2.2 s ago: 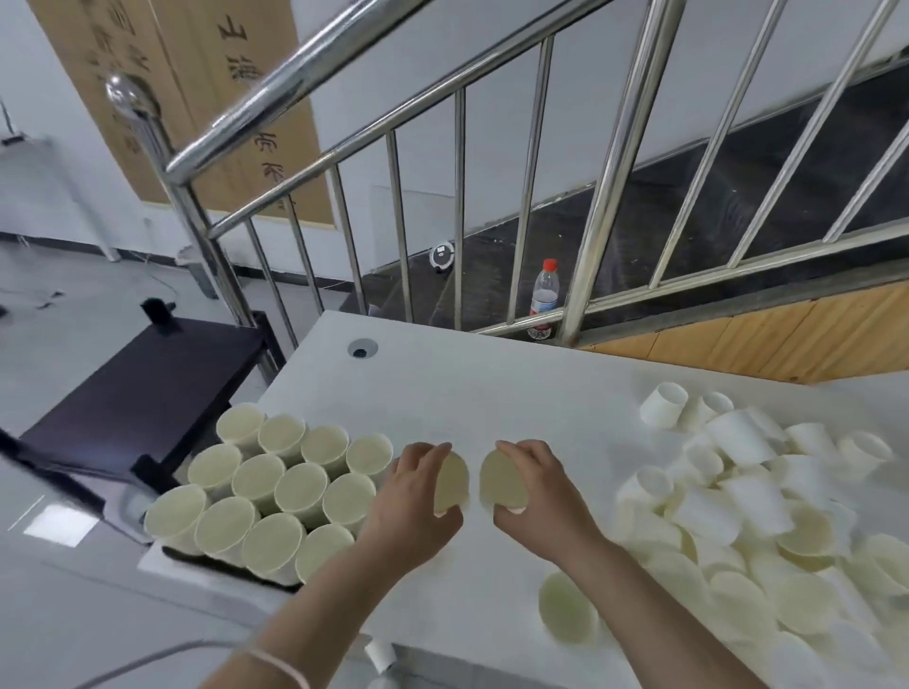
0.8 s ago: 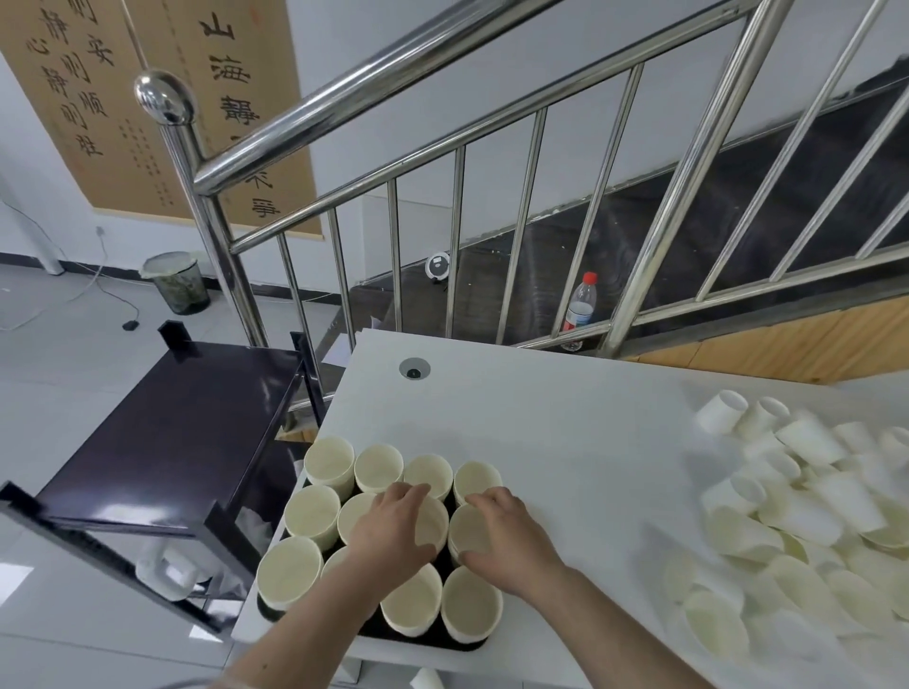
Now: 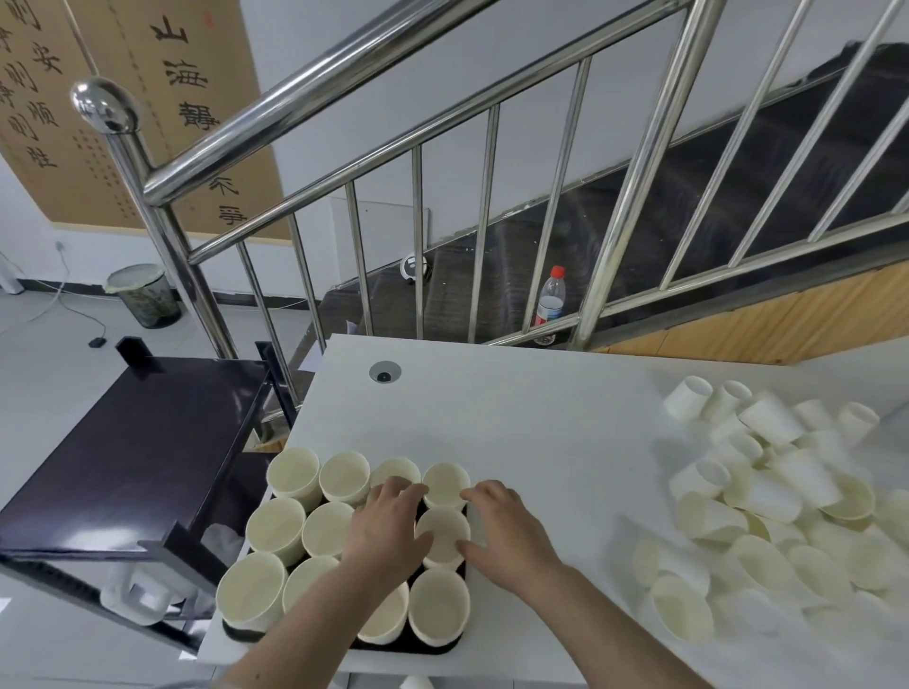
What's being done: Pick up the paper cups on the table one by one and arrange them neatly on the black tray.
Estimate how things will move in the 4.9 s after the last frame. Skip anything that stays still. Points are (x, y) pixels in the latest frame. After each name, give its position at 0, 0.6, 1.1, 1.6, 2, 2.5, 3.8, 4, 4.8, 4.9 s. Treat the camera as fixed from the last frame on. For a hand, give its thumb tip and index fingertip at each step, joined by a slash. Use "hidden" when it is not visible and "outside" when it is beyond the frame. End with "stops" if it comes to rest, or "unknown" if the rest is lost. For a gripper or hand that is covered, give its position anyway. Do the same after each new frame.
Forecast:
white paper cup: hidden hidden hidden (743, 468) (694, 416) (645, 439) (641, 450) (640, 452) (642, 447) (647, 447)
white paper cup: (699, 479) (699, 479) (699, 479) (699, 479) (699, 479) (699, 479) (677, 443) (676, 458) stops
left hand: (434, 524)/(429, 476) (665, 524)/(649, 477) (704, 484)/(693, 449) (690, 460)/(682, 426) (692, 448)/(670, 394) (647, 452)/(635, 404) (690, 458)/(674, 404) (655, 468)/(637, 415) (639, 461)/(634, 416) (645, 462)/(638, 416)
right hand: (458, 533)/(460, 483) (709, 515)/(701, 469) (764, 504)/(749, 457) (746, 480)/(732, 439) (688, 432)/(693, 389) (684, 452)/(667, 412) (693, 439)/(677, 427) (704, 454)/(684, 444) (679, 468)/(668, 425) (682, 468)/(672, 423)

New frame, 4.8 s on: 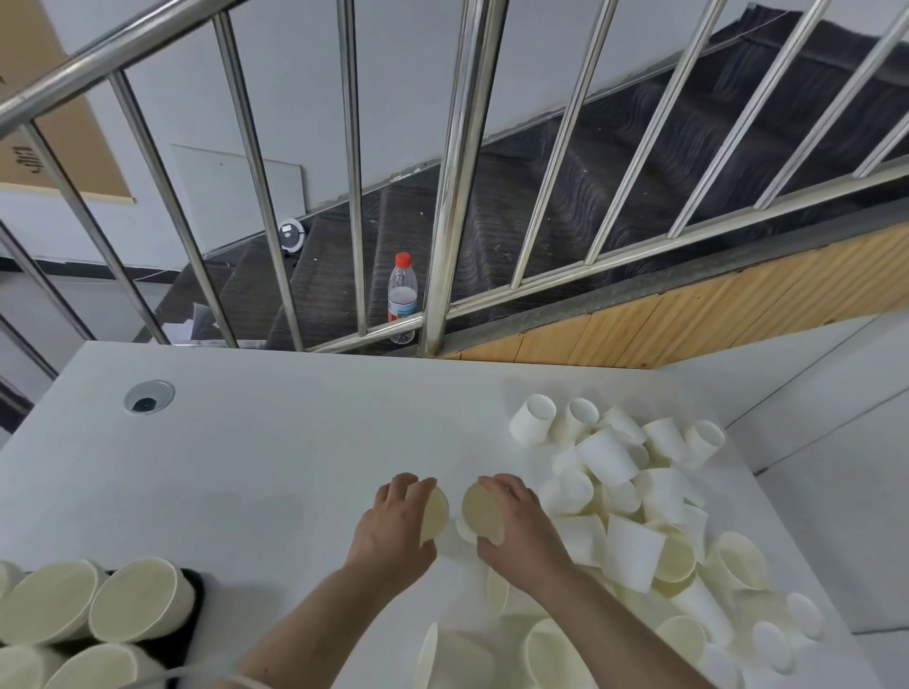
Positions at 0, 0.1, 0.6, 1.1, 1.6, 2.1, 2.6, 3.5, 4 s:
white paper cup: (432, 513) (432, 518) (381, 652) outside outside (18, 607) (51, 598) (42, 609) (42, 609)
white paper cup: (480, 511) (478, 513) (446, 606) (291, 676) (122, 603) (144, 576) (156, 585) stops
left hand: (427, 531)/(432, 468) (428, 538)/(431, 471) (384, 681)/(374, 580) outside/(177, 652) outside (36, 626)/(34, 528) (68, 611)/(74, 536) (336, 642)/(338, 571) (511, 609)/(504, 547)
right hand: (480, 533)/(479, 474) (478, 538)/(477, 476) (451, 657)/(438, 565) outside/(262, 636) (73, 665)/(85, 555) (78, 623)/(122, 528) (92, 621)/(147, 553) (401, 619)/(416, 556) (582, 592)/(582, 537)

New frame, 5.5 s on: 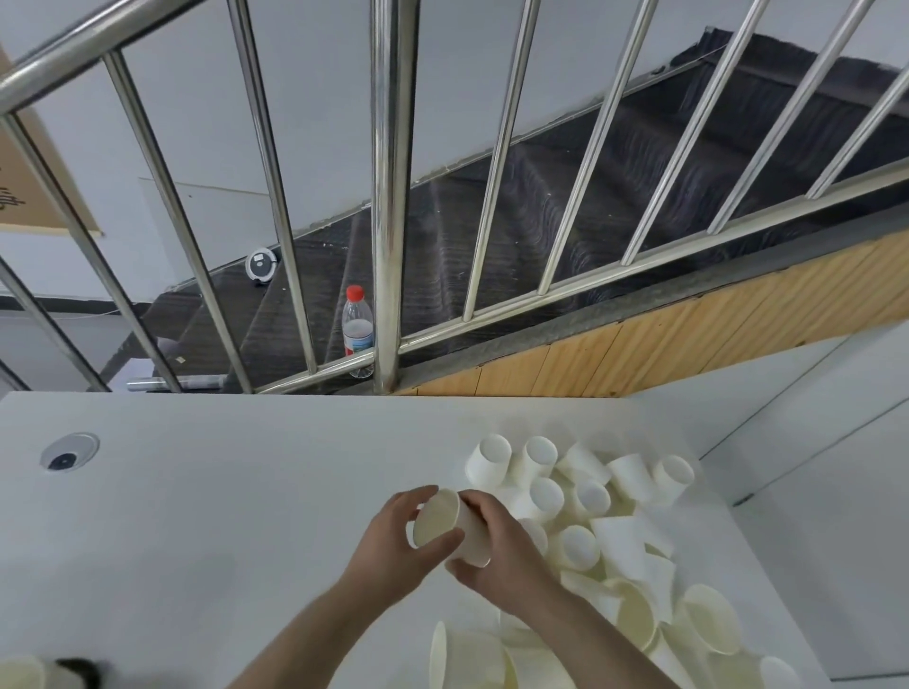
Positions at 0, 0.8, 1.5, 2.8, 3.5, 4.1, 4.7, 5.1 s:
white paper cup: (452, 526) (387, 550) hidden (396, 562) outside outside outside outside
white paper cup: (530, 538) (505, 546) (429, 524) (456, 552) outside outside outside outside
left hand: (461, 529)/(439, 482) (403, 572)/(392, 497) (450, 551)/(437, 474) (389, 577)/(399, 514) outside/(310, 660) outside outside outside
right hand: (444, 557)/(453, 497) (510, 538)/(504, 504) (474, 493)/(471, 491) (461, 573)/(450, 511) outside/(373, 631) outside outside outside

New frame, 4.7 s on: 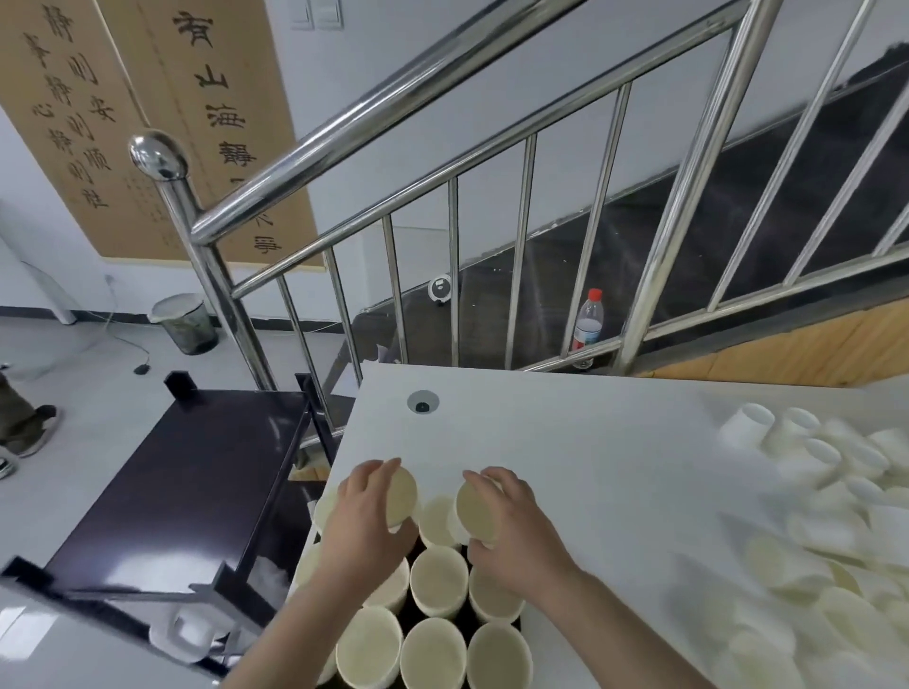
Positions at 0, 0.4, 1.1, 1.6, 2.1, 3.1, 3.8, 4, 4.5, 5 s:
white paper cup: (398, 496) (339, 489) (351, 510) (335, 513) stops
white paper cup: (473, 510) (400, 492) (387, 515) stops
white paper cup: (889, 533) (889, 533) (889, 533) (889, 533) (889, 533) (895, 543) (835, 494) (812, 494) (723, 500) (712, 505)
white paper cup: (827, 533) (827, 533) (827, 533) (827, 533) (827, 533) (827, 533) (827, 533) (827, 533) (827, 533) (810, 506)
left hand: (408, 516)/(397, 454) (343, 503)/(332, 446) (355, 515)/(349, 470) (398, 508)/(394, 461) (596, 572)/(586, 515) (825, 530)/(807, 488) (874, 513)/(833, 447) (874, 505)/(829, 448) (750, 506)/(733, 458) (734, 509)/(723, 463)
right hand: (475, 531)/(464, 464) (400, 513)/(393, 451) (385, 531)/(386, 483) (427, 516)/(422, 469) (639, 573)/(627, 513) outside (877, 507)/(879, 507) (853, 505)/(844, 502) (848, 516)/(840, 492) (839, 506)/(802, 478)

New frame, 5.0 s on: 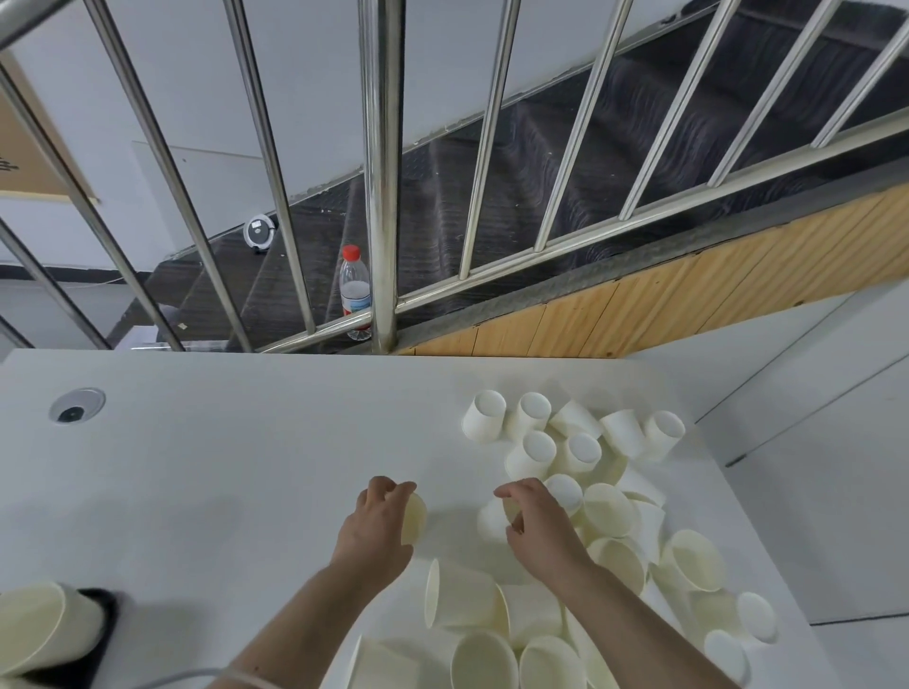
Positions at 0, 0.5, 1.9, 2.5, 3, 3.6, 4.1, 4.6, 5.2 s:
white paper cup: (412, 519) (410, 520) outside outside outside outside outside outside hidden
white paper cup: (500, 517) (495, 517) (312, 677) (2, 648) (8, 610) (39, 614) (59, 615) stops
left hand: (404, 537)/(412, 476) (412, 542)/(414, 475) outside/(188, 655) outside outside outside (8, 643)/(36, 562) (301, 686)/(307, 600) (439, 599)/(441, 534)
right hand: (518, 521)/(494, 488) (473, 532)/(485, 474) outside/(285, 633) outside outside outside/(20, 567) (55, 643)/(94, 560) (363, 676)/(378, 593) (509, 604)/(511, 542)

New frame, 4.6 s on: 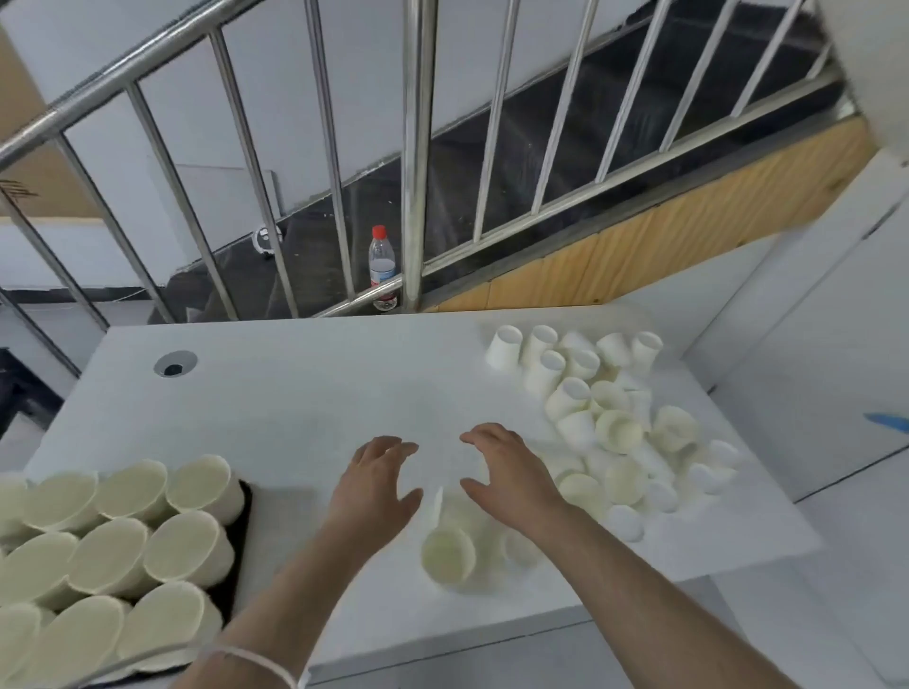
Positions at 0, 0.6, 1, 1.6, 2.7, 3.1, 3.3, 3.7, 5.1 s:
white paper cup: (504, 348) (504, 348) (504, 348) (499, 355) (476, 390) (465, 405) (469, 402) (484, 387) (469, 407)
white paper cup: (567, 398) (567, 398) hidden hidden (558, 399) (558, 408) (551, 404) (513, 382) (509, 417)
left hand: (420, 480)/(414, 434) (498, 440)/(493, 402) (479, 387)/(473, 357) (472, 381)/(464, 354) (487, 396)/(476, 358) (468, 416)/(467, 380) (480, 416)/(468, 373) (515, 389)/(490, 345) (467, 418)/(468, 378)
right hand: (461, 472)/(460, 427) (548, 440)/(543, 405) (521, 377)/(521, 351) (505, 349)/(491, 334) (551, 381)/(550, 361) (575, 394)/(558, 378) (560, 388)/(553, 368) (531, 363)/(525, 355) (508, 419)/(503, 382)

